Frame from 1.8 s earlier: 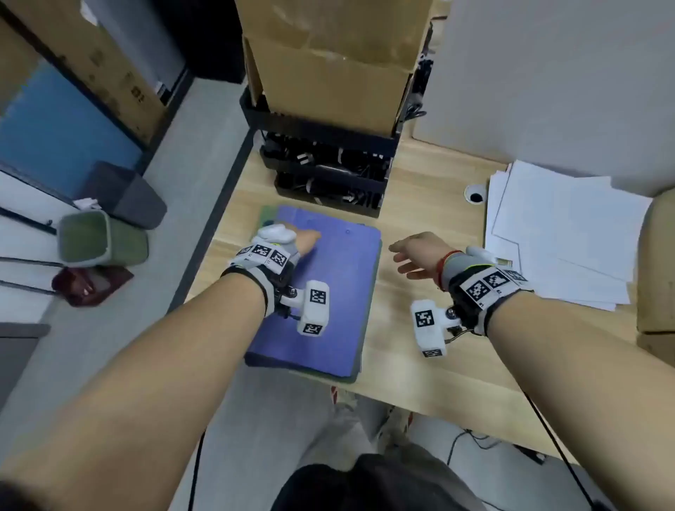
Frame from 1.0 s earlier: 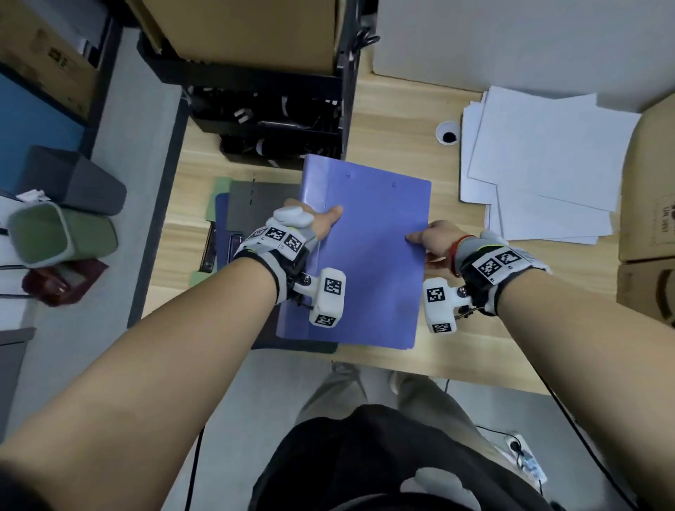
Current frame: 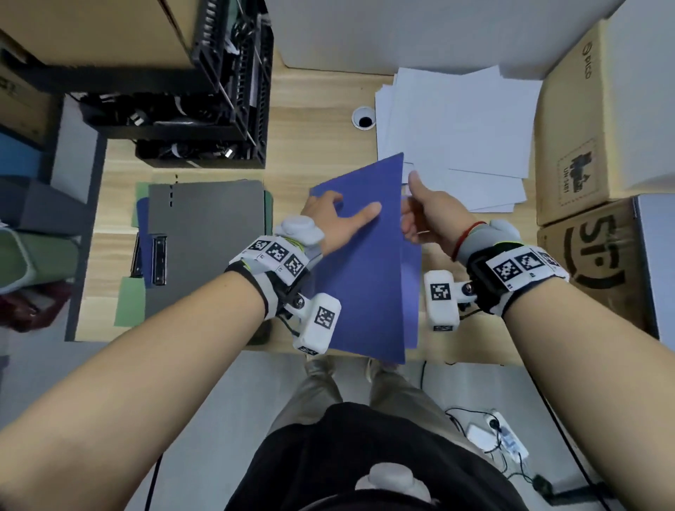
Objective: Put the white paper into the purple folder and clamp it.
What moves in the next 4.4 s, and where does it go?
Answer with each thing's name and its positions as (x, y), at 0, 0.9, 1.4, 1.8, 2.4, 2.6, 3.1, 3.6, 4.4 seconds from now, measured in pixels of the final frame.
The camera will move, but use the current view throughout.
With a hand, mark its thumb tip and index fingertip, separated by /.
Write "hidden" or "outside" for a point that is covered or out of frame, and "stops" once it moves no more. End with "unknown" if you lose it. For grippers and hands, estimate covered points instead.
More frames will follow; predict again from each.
purple folder: (359, 263) (303, 265) stops
white paper sheets: (464, 124) (464, 124) (464, 124) (464, 124) (469, 112) (443, 113) (399, 130) (383, 174) (375, 259)
left hand: (377, 205)/(343, 199) (222, 235)/(223, 210) (366, 177)/(366, 165) (410, 204)/(422, 183) (386, 175)/(392, 165) (344, 117)/(350, 134) (333, 159)/(334, 140) (327, 183)/(326, 177) (309, 253)/(312, 248)
right hand: (408, 172)/(399, 214) (337, 239)/(344, 238) (446, 160)/(443, 172) (468, 145)/(461, 163) (469, 153)/(472, 151) (457, 158)/(456, 161) (441, 156)/(445, 175) (406, 191)/(411, 178) (402, 252)/(408, 257)

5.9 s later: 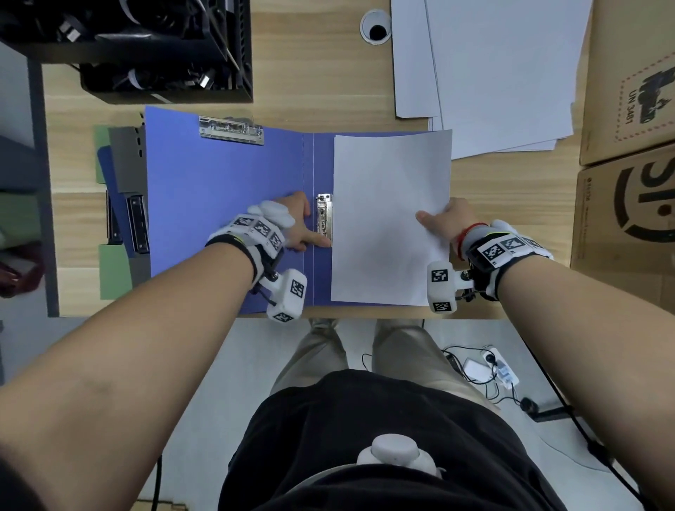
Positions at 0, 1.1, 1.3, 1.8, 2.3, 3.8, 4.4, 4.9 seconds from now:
left hand: (334, 244)/(307, 218) (328, 216)/(312, 193) (329, 218)/(313, 195) (336, 234)/(317, 195) (333, 233)/(314, 194) (319, 234)/(315, 222) (325, 244)/(310, 224) (322, 244)/(312, 222)
right hand: (418, 211)/(432, 218) (416, 210)/(430, 220) (412, 212)/(426, 221) (408, 211)/(427, 218) (416, 209)/(432, 208) (394, 201)/(386, 208) stops

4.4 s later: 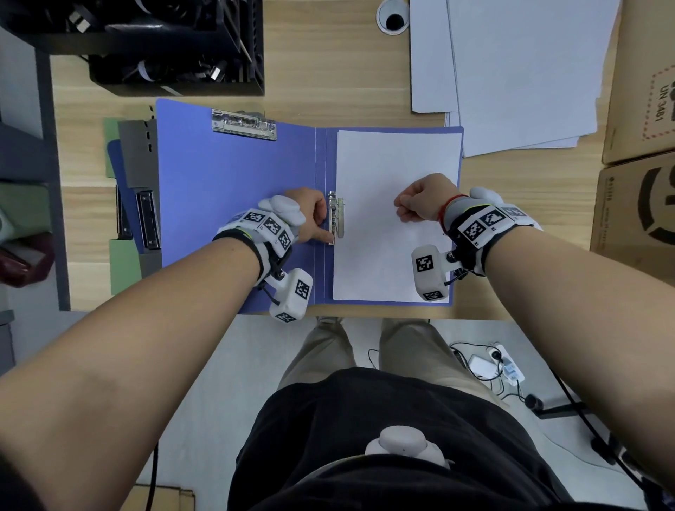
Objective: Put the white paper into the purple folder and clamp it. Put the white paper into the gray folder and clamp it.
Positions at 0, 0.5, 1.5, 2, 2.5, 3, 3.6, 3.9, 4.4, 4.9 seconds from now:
purple folder: (317, 215) (317, 215) (294, 234) (406, 217) (408, 224) (484, 260) (523, 251) (526, 252) (517, 241) (517, 241)
gray folder: (139, 163) (139, 163) (139, 163) (139, 163) (139, 163) (139, 163) (139, 163) (139, 163) (139, 163) (205, 218)
left hand: (337, 242)/(321, 222) (334, 242)/(323, 219) (224, 69)/(207, 150) (362, 173)/(346, 184) (382, 193)/(343, 207) (436, 242)/(418, 228) (474, 232)/(455, 227) (470, 223)/(450, 203) (270, 195)/(245, 182) (189, 219)/(137, 217)
right hand: (405, 199)/(398, 207) (405, 199)/(397, 208) (247, 141)/(272, 164) (455, 181)/(461, 178) (455, 199)/(460, 199) (546, 210)/(544, 227) (543, 223)/(575, 213) (545, 203)/(554, 192) (334, 175)/(335, 179) (265, 217)/(276, 215)

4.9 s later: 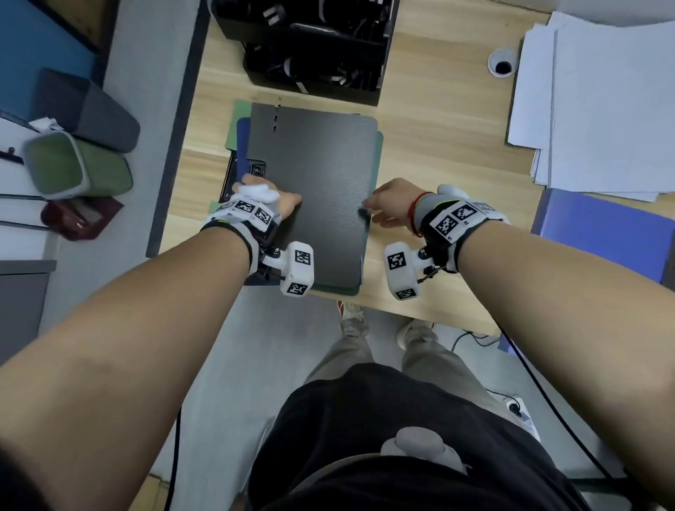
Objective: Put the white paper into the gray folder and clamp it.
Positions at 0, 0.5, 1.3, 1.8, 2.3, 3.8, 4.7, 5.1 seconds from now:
gray folder: (311, 197) (407, 195) (474, 217) (414, 214) (396, 215) (401, 215) stops
white paper sheets: (617, 107) (617, 107) (617, 107) (617, 107) (617, 107) (629, 96) (634, 26) (539, 62)
left hand: (296, 195)/(250, 184) (387, 184)/(339, 178) (476, 209)/(412, 219) (423, 112)/(409, 136) (287, 158)/(285, 129) (489, 165)/(484, 164) (538, 111)/(501, 104) (488, 110)/(473, 95)
right hand: (365, 207)/(369, 208) (454, 195)/(458, 183) (558, 169)/(548, 208) (445, 115)/(414, 152) (425, 214)/(431, 214) (547, 161)/(582, 125) outside (590, 123)/(586, 102)

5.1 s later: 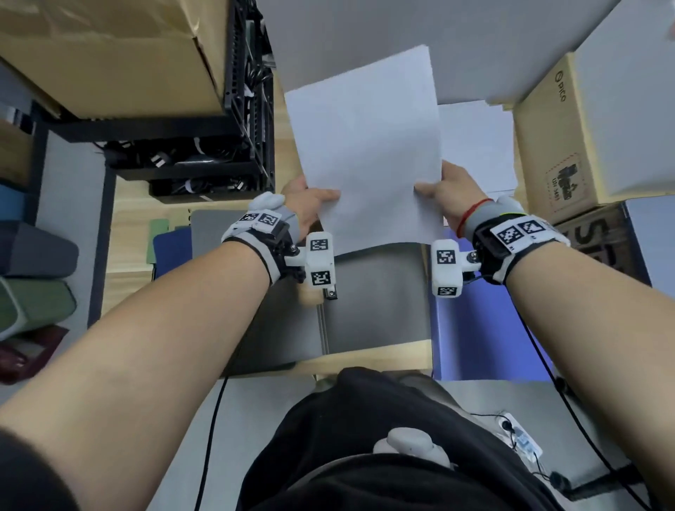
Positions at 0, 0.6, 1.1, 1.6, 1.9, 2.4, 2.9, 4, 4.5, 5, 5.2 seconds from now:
white paper sheets: (369, 153) (371, 181) (371, 184) (369, 173) (374, 223) (376, 260) (380, 261) (369, 269) (369, 270) (369, 271) (360, 276)
left hand: (342, 195)/(332, 184) (331, 202)/(321, 191) (333, 203)/(318, 214) (325, 208)/(321, 213) (343, 249)/(331, 256) (333, 279)/(319, 279) (335, 274)/(321, 272) (328, 281)/(323, 279) (337, 274)/(322, 272) (333, 275)/(319, 268) (324, 279)/(306, 273)
right hand: (416, 188)/(409, 173) (397, 201)/(399, 188) (400, 202)/(400, 192) (402, 201)/(402, 195) (398, 221)/(408, 223) (402, 257)/(413, 259) (404, 258)/(414, 260) (395, 268)/(410, 274) (395, 267)/(409, 271) (401, 267)/(414, 252) (400, 264)/(411, 241)

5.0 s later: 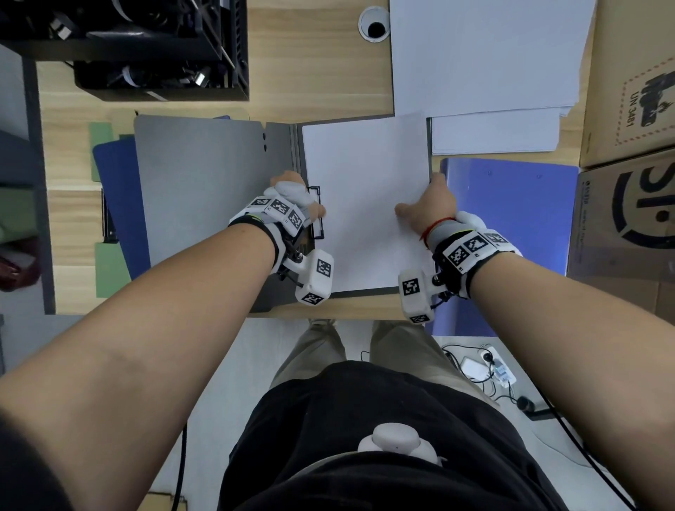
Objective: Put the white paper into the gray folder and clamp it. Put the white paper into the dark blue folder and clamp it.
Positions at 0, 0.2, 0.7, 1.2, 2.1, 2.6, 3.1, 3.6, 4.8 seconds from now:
gray folder: (293, 209) (293, 209) (249, 235) (193, 267) (340, 248) (385, 252) (512, 271) (526, 261) (485, 229)
dark blue folder: (121, 200) (121, 200) (121, 200) (121, 200) (121, 200) (121, 200) (121, 200) (121, 200) (147, 235)
left hand: (321, 208)/(305, 199) (309, 213)/(289, 204) (161, 144)/(149, 125) (156, 110)/(138, 102) (323, 217)/(301, 212) (347, 177)/(324, 199) (458, 240)/(439, 241) (473, 247)/(451, 237) (192, 224)/(142, 210)
right hand: (404, 203)/(424, 186) (404, 200)/(421, 170) (384, 207)/(388, 177) (370, 191)/(401, 199) (394, 210)/(401, 215) (428, 193)/(433, 200) (535, 235)/(560, 234) (537, 233)/(563, 217) (260, 207)/(257, 210)

